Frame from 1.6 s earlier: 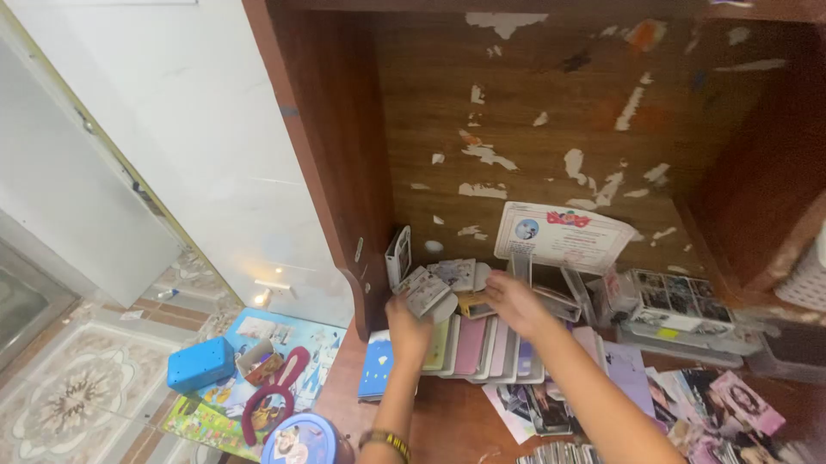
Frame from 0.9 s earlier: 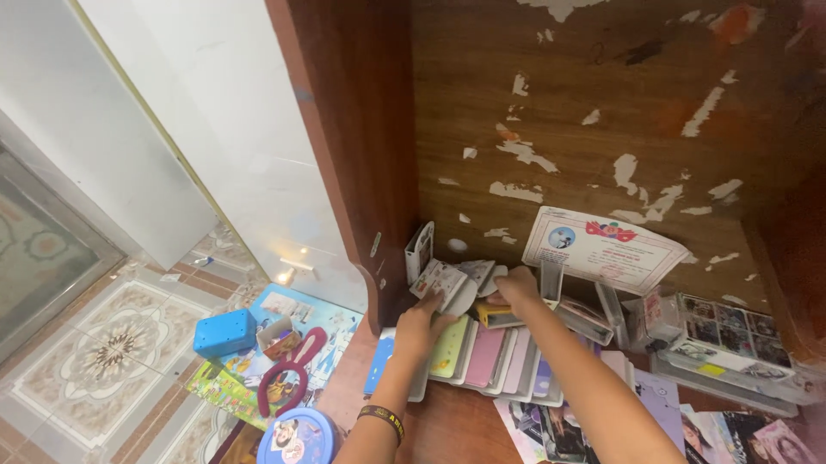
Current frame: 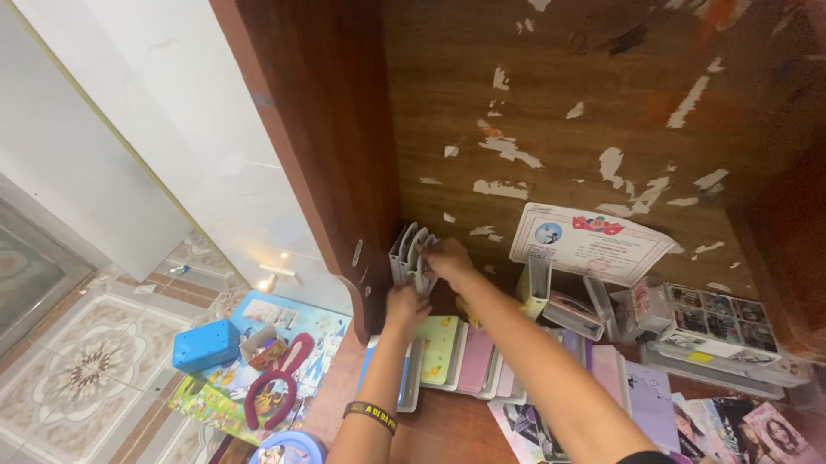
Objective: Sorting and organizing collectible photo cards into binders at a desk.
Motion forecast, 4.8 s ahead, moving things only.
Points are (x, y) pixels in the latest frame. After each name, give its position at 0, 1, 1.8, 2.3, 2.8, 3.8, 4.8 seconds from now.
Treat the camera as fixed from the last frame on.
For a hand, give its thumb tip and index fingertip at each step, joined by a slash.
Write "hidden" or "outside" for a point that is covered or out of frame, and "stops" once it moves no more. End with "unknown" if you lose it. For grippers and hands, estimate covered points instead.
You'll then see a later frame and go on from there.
blue mini binder: (385, 372) (389, 364) (419, 344) (435, 298) (425, 263) (434, 263) (434, 263)
lime green mini binder: (440, 351) (432, 345) (439, 343) (453, 297) (440, 271) (451, 266) (451, 266)
golden yellow mini binder: (467, 311) (467, 311) (467, 311) (468, 289) (466, 285) (504, 261) (461, 272)
pair of pink mini binders: (484, 362) (484, 362) (484, 362) (484, 362) (484, 362) (484, 362) (480, 339)
left hand: (413, 283)/(415, 282) (394, 404)/(371, 367) (431, 359)/(412, 335) (451, 327)/(435, 298) (441, 292)/(407, 269) (482, 423)/(447, 323) (482, 381)/(473, 324)
right hand: (418, 245)/(425, 260) (438, 422)/(421, 332) (461, 350)/(438, 329) (470, 291)/(463, 262) (475, 306)/(478, 281) (501, 238)/(529, 237) (481, 262)/(455, 257)

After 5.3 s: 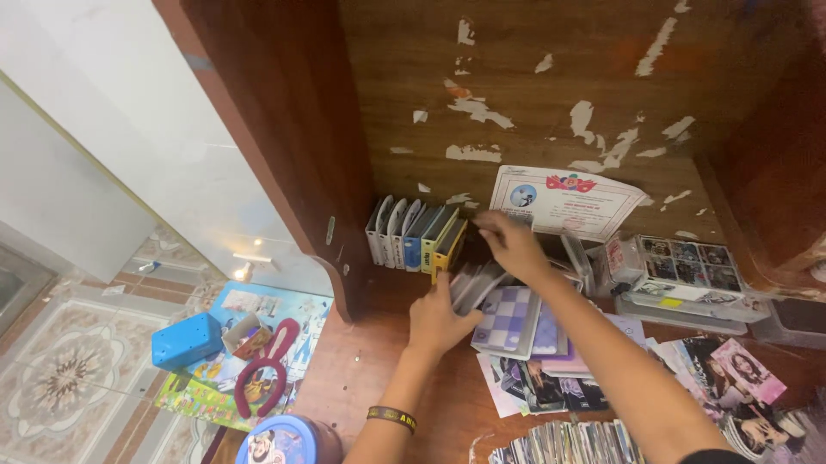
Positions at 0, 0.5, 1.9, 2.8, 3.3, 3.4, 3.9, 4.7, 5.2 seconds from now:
pair of pink mini binders: (475, 286) (466, 258) (478, 240) (486, 242) stops
purple checkered mini binder: (505, 320) (505, 320) (505, 320) (489, 283) (512, 253) (510, 254) (511, 247) (508, 242) (502, 250)
pale yellow mini binder: (519, 227) (516, 246) (514, 248) (523, 256) (532, 260) (530, 260) (538, 256) (532, 250) (529, 243)
left hand: (477, 314)/(446, 276) (482, 280)/(446, 248) (468, 287)/(494, 257) (493, 298)/(472, 282) (503, 275)/(498, 241) (502, 274)/(514, 236) (494, 276)/(492, 269) (504, 256)/(516, 217) (460, 264)/(483, 216)
right hand: (482, 235)/(479, 218) (506, 257)/(500, 237) (502, 257)/(517, 254) (520, 268)/(531, 262) (527, 270)/(533, 260) (527, 271)/(532, 262) (536, 271)/(544, 266) (530, 268)/(536, 264) (519, 259)/(534, 251)

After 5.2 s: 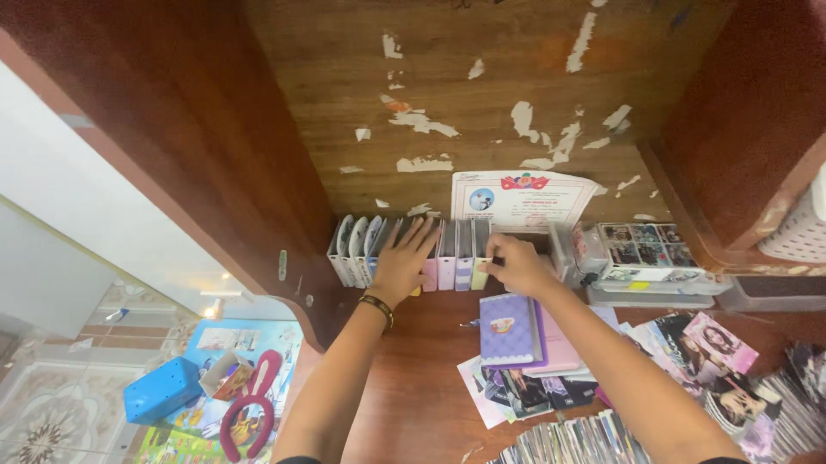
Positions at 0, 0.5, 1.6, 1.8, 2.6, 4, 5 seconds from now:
pale yellow mini binder: (481, 254) (483, 250) (508, 258) stops
dark purple mini binder: (508, 330) (508, 330) (507, 343) (507, 340) (498, 320) (512, 276) hidden
light pink mini binder: (559, 351) (559, 351) (559, 351) (559, 351) (546, 328) (537, 293) (546, 278)
dusty pink mini binder: (528, 263) (528, 263) (526, 270) (526, 266) (547, 274) (552, 256) (555, 277)
left hand: (424, 280)/(439, 229) (433, 292)/(443, 239) (527, 403)/(520, 323) (535, 391)/(522, 313) (512, 297)/(498, 280) (494, 291)/(524, 253) (517, 289)/(525, 238)
right hand: (481, 267)/(495, 257) (453, 283)/(485, 242) (525, 271)/(525, 244) (523, 263)/(522, 238) (533, 257)/(536, 231) (516, 304)/(527, 261) (535, 267)/(552, 261)

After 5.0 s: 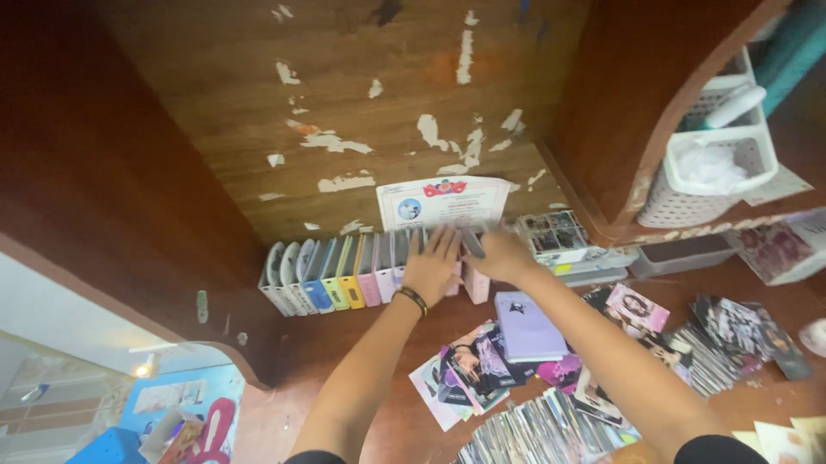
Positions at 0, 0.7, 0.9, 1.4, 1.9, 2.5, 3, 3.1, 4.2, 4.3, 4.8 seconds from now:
lilac cartoon binder: (529, 326) (529, 326) (521, 323) (556, 310) (603, 288) (515, 254) (498, 249) (495, 251) (493, 259) stops
left hand: (457, 282)/(457, 232) (457, 298)/(499, 249) (462, 285)/(498, 262) (489, 288)/(513, 262) (513, 290)/(521, 250) (549, 318)/(546, 273) (540, 320)/(541, 301) (525, 312)/(526, 299) (476, 279)/(480, 228) (462, 280)/(467, 228) (375, 311)/(369, 268)
right hand: (470, 258)/(485, 250) (495, 277)/(504, 271) (502, 334)/(541, 294) (582, 309)/(560, 306) (630, 307)/(596, 287) (530, 256)/(507, 258) (504, 238)/(481, 235) (502, 234)/(481, 229) outside outside (506, 268)/(506, 258)

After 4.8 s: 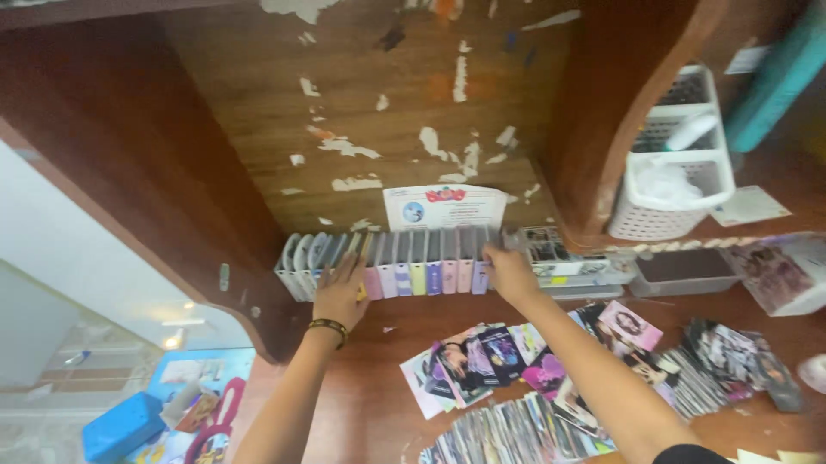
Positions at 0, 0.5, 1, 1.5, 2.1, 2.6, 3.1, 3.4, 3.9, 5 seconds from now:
purple checkered mini binder: (403, 263) (403, 263) (403, 263) (403, 263) (400, 267) (397, 270) (395, 230) (380, 237) (331, 259) (331, 259)
pale yellow mini binder: (418, 262) (418, 262) (418, 262) (418, 262) (409, 266) (401, 271) (396, 265) (393, 261) (386, 254) (386, 254)
lilac cartoon binder: (481, 259) (481, 260) (466, 259) (411, 235) (379, 226) (377, 234) (379, 250) (388, 255) stops
left hand: (364, 296)/(361, 256) (370, 299)/(371, 259) (390, 294)/(382, 260) (419, 296)/(396, 258) (429, 288)/(402, 253) (418, 298)/(388, 273) (414, 295)/(405, 278) (399, 287)/(400, 282) (411, 294)/(417, 292) (337, 270)/(369, 258)
right hand: (486, 268)/(487, 258) (478, 272)/(486, 262) (470, 277)/(484, 269) (423, 249)/(439, 240) (389, 238)/(406, 233) (389, 243)/(403, 234) (383, 262)/(392, 252) (392, 272)/(392, 248) (422, 283)/(411, 239) (451, 263)/(446, 259)

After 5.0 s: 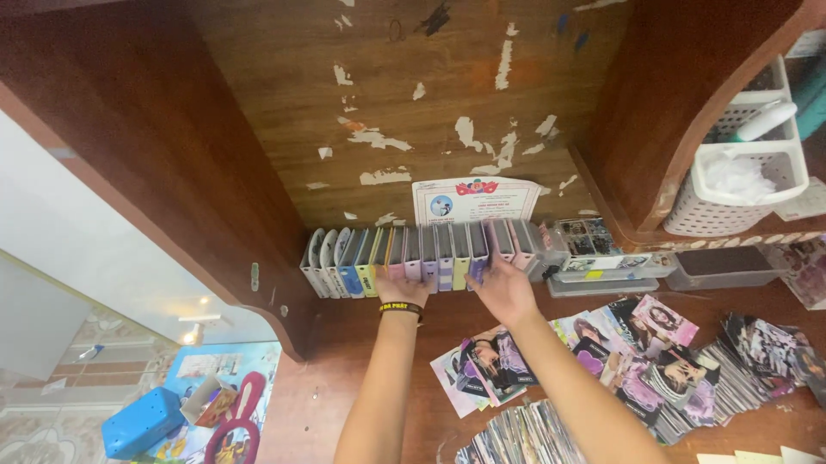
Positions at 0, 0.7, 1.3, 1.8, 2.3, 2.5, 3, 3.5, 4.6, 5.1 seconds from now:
pair of pink mini binders: (404, 254) (404, 254) (404, 254) (404, 258) (413, 267) (417, 273) (418, 264) (416, 255) (412, 235) (412, 235)
lilac cartoon binder: (429, 255) (427, 248) (425, 255) (426, 257) (418, 209) (403, 230) (393, 242) (395, 249) stops
left hand: (374, 265)/(405, 252) (389, 288)/(385, 269) (388, 274)/(389, 258) (413, 287)/(397, 260) (436, 295)/(396, 268) (439, 303)/(404, 272) (441, 285)/(416, 258) (440, 289)/(420, 273) (376, 278)/(391, 278) (388, 270)/(398, 261)
right hand: (497, 257)/(491, 253) (416, 271)/(419, 259) (419, 265)/(426, 252) (430, 262)/(433, 251) (437, 223)/(445, 213) (420, 246)/(427, 239) (405, 257)/(411, 248) (400, 252)/(407, 243) (394, 276)/(401, 268) (398, 280)/(405, 277)

